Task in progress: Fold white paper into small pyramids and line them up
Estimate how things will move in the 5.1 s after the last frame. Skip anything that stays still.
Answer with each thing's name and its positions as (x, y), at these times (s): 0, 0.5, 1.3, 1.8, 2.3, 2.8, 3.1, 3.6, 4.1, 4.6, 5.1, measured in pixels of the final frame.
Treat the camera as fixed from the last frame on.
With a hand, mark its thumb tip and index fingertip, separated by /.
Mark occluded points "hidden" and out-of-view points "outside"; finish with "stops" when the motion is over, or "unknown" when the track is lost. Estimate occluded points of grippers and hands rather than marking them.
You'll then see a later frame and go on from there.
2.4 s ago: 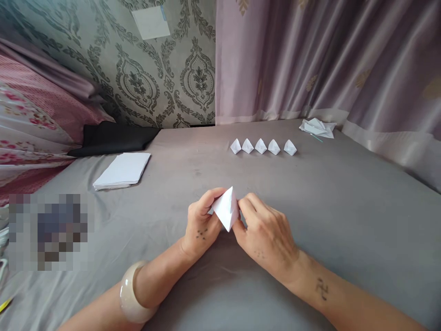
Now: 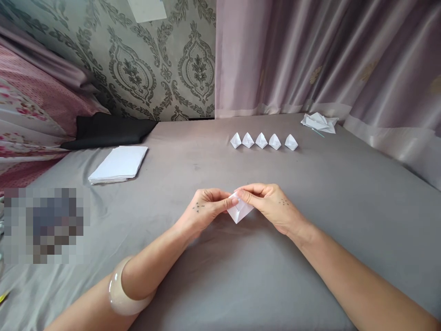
white folded origami paper: (239, 209) (235, 196) (232, 192) stops
left hand: (239, 199)/(239, 203) (231, 188)/(231, 196) (224, 189)/(229, 191) (218, 193)/(226, 200) (230, 203)/(228, 204) (229, 197)/(227, 200) (224, 194)/(225, 198) (220, 189)/(222, 194) (221, 189)/(221, 194) (222, 187)/(219, 194) (222, 187)/(224, 188)
right hand: (238, 192)/(233, 193) (237, 189)/(233, 196) (241, 189)/(231, 190) (252, 200)/(231, 198) (247, 199)/(235, 199) (241, 198)/(234, 199) (241, 191)/(238, 195) (240, 187)/(242, 195) (239, 188)/(242, 194) (239, 187)/(243, 195) (240, 187)/(246, 193)

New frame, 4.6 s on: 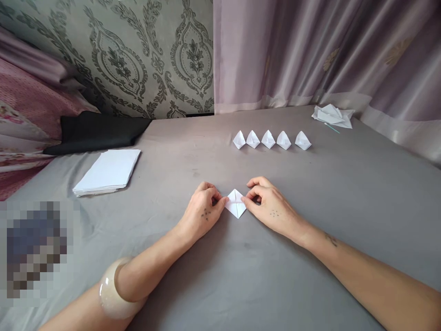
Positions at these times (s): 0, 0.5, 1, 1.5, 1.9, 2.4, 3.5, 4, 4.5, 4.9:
white folded origami paper: (236, 203) (236, 203) (237, 204) (233, 204) (233, 204) (233, 204) (237, 205) (231, 207) (230, 213) (234, 189)
left hand: (225, 199)/(221, 206) (225, 198)/(227, 198) (223, 206)/(234, 208) (222, 205)/(224, 203) (225, 202)/(223, 205) (224, 204)/(222, 208) (227, 202)/(232, 204) (233, 196)/(228, 197) (232, 196)/(230, 200) (239, 200)/(235, 191)
right hand: (245, 198)/(250, 207) (246, 198)/(253, 205) (249, 206)/(233, 205) (246, 210)/(235, 207) (246, 208)/(236, 207) (240, 217)/(238, 212) (240, 205)/(235, 188) (235, 204)/(234, 202) (236, 205)/(235, 206) (242, 191)/(239, 189)

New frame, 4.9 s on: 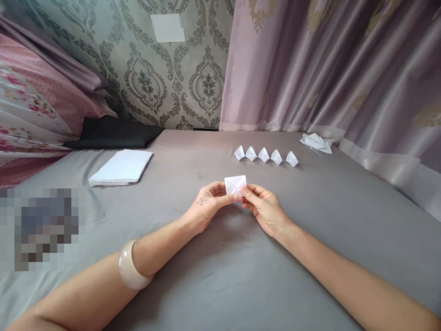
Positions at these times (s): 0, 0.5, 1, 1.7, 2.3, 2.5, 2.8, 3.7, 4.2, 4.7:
white folded origami paper: (236, 187) (236, 195) (233, 197) (232, 196) (232, 196) (232, 196) (232, 196) (236, 195) (232, 196) (230, 196)
left hand: (240, 195)/(236, 190) (228, 195)/(232, 196) (226, 201)/(226, 205) (225, 196)/(223, 200) (228, 196)/(220, 202) (227, 195)/(219, 203) (226, 195)/(219, 201) (226, 199)/(234, 205) (224, 196)/(222, 190) (212, 190)/(219, 191)
right hand: (243, 188)/(239, 188) (244, 194)/(237, 195) (242, 203)/(239, 205) (240, 197)/(242, 203) (238, 198)/(245, 203) (238, 198)/(245, 203) (238, 197)/(246, 204) (247, 196)/(238, 195) (232, 208)/(228, 199) (228, 212)/(225, 200)

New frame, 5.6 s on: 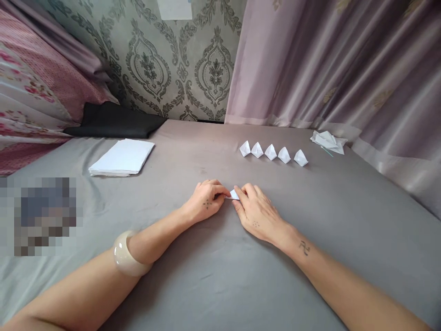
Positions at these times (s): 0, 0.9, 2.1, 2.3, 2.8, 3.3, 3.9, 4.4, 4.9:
white folded origami paper: (234, 195) (235, 195) (244, 191) (243, 193) (241, 194) (248, 195) (250, 210) (247, 205) (249, 198)
left hand: (224, 194)/(232, 199) (231, 200)/(228, 198) (245, 199)/(240, 201) (247, 204)/(244, 203) (248, 202)/(250, 200) (250, 205)/(251, 202) (246, 206)/(246, 211) (249, 210)/(243, 209) (248, 203)/(244, 191)
right hand: (236, 202)/(234, 189) (240, 201)/(236, 190) (249, 198)/(249, 198) (248, 199)/(249, 199) (249, 202)/(248, 203) (254, 197)/(249, 201) (258, 208)/(254, 210) (251, 207)/(250, 210) (251, 201)/(255, 194)

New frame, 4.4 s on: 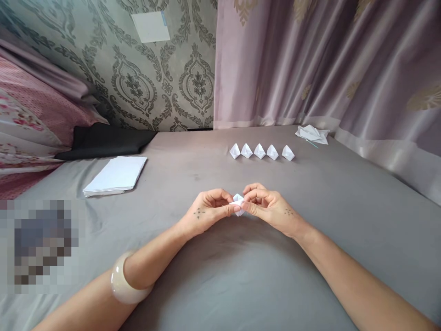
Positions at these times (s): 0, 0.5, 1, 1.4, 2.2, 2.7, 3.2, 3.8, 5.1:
white folded origami paper: (238, 204) (239, 197) (237, 205) (237, 204) (245, 205) (230, 201) (228, 198) (229, 199) (228, 201)
left hand: (240, 208)/(235, 208) (238, 202)/(235, 191) (238, 201)/(237, 203) (239, 198)/(236, 204) (240, 212)/(248, 208) (228, 203)/(233, 201) (227, 199)/(229, 198) (226, 198)/(231, 194) (224, 205)/(229, 202)
right hand: (241, 206)/(243, 208) (241, 200)/(244, 193) (239, 201)/(235, 203) (238, 199)/(238, 207) (240, 195)/(246, 209) (235, 203)/(232, 201) (234, 197)/(229, 196) (236, 194)/(230, 196) (240, 204)/(232, 204)

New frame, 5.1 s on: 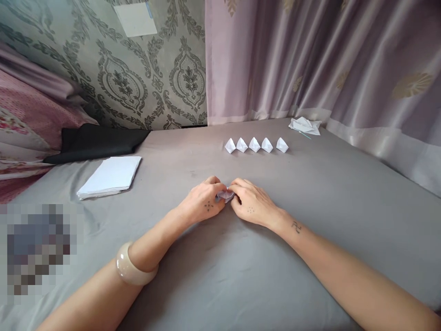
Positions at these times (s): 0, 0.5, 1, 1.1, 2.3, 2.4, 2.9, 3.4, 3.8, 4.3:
left hand: (221, 198)/(227, 195) (223, 192)/(224, 196) (219, 195)/(226, 186) (217, 193)/(224, 182) (220, 180)/(219, 186) (223, 183)/(222, 187) (224, 185)/(226, 185) (226, 188)/(224, 197) (223, 190)/(219, 201) (219, 188)/(218, 199)
right hand: (238, 197)/(230, 197) (232, 194)/(232, 201) (230, 192)/(228, 196) (230, 192)/(228, 196) (226, 185)/(228, 194) (227, 184)/(229, 196) (228, 184)/(226, 183) (228, 188)/(226, 199) (228, 188)/(233, 203) (228, 192)/(220, 185)

